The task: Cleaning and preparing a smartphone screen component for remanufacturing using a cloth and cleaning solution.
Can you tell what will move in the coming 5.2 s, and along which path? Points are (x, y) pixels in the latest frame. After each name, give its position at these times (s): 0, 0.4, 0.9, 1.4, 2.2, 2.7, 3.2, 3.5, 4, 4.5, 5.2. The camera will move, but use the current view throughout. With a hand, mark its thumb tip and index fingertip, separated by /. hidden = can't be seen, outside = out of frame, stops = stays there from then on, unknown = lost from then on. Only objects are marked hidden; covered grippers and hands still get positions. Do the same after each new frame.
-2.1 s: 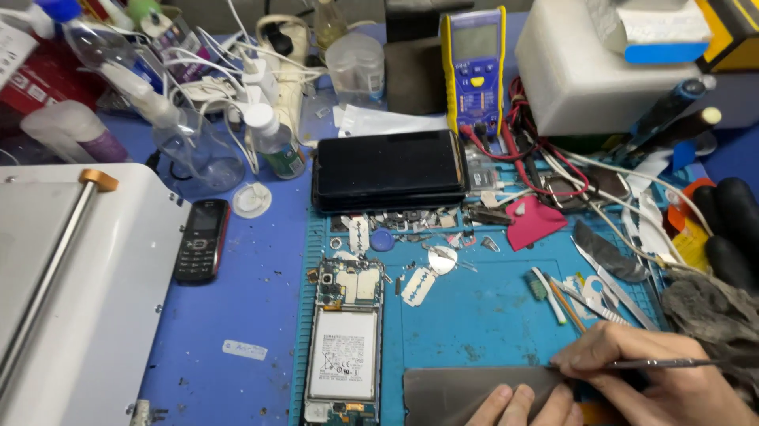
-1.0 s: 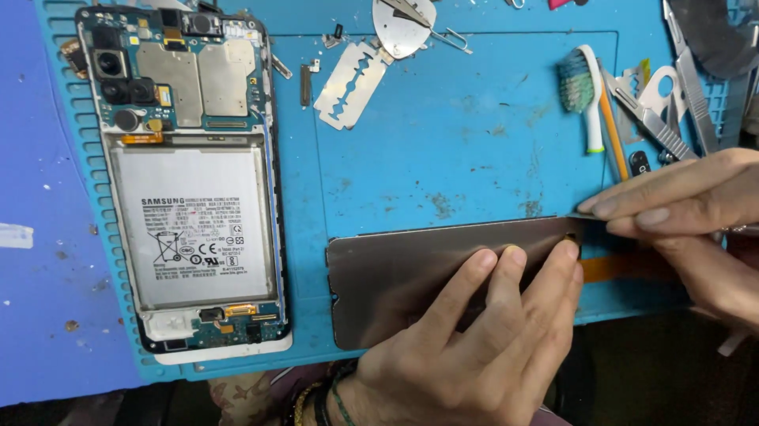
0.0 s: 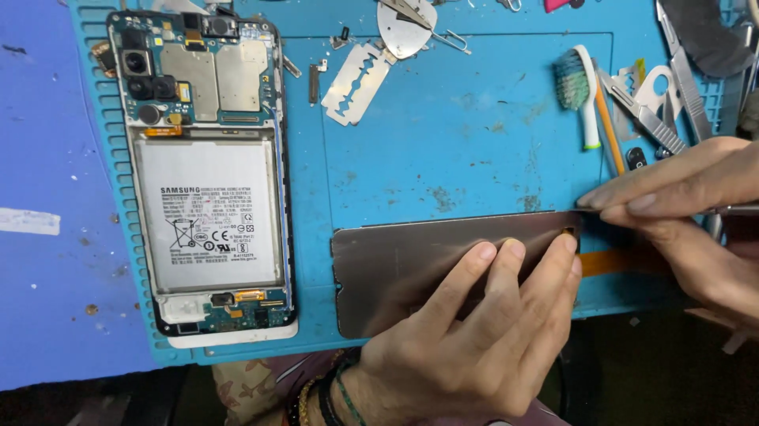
metal scalpel: (715, 211) (712, 244) (712, 235) (721, 225) (718, 217) (708, 216) (685, 216) (683, 221) (714, 293) (717, 207) (668, 220)
left hand: (555, 284)/(568, 257) (561, 291)/(571, 256) (558, 286)/(567, 255) (555, 282)/(566, 253) (558, 279)/(567, 252) (551, 286)/(565, 257) (551, 285)/(560, 255) (548, 285)/(555, 254) (546, 283)/(559, 254) (552, 282)/(564, 255) (546, 283)/(551, 256)
right hand: (626, 215)/(608, 213) (621, 232)/(601, 232) (626, 219)/(627, 229) (631, 220)/(611, 204) (628, 216)/(609, 203) (627, 220)/(612, 220) (592, 222)/(581, 222) (583, 225)/(591, 234) (690, 293)/(661, 245) (642, 200)/(633, 192) (577, 225)/(600, 204)

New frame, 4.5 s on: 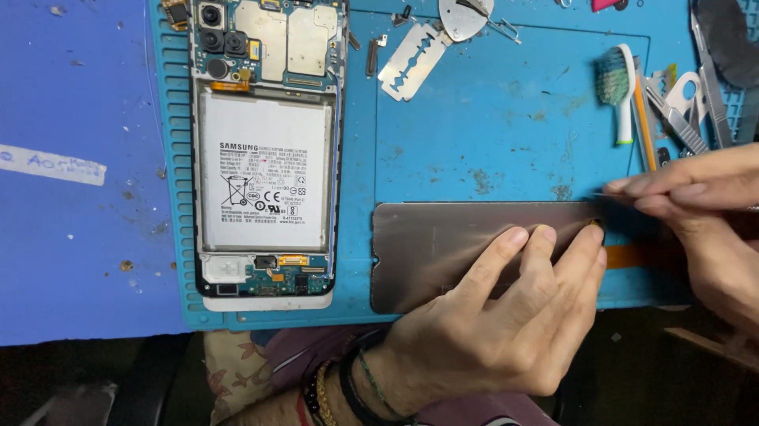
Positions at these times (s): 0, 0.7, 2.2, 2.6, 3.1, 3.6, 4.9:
metal scalpel: (729, 208) (691, 214) (664, 212) (683, 210) (640, 212) (656, 206) (665, 215)
left hand: (580, 266)/(595, 240) (575, 266)/(582, 241) (580, 275)/(574, 256) (575, 271)/(576, 247) (572, 276)/(570, 260) (574, 280)/(567, 270) (570, 274)/(570, 262)
right hand: (655, 199)/(647, 191) (598, 216)/(626, 196) (574, 218)/(610, 203) (600, 216)/(584, 216) (553, 211)/(579, 215) (571, 218)/(563, 225) (585, 218)/(586, 230)

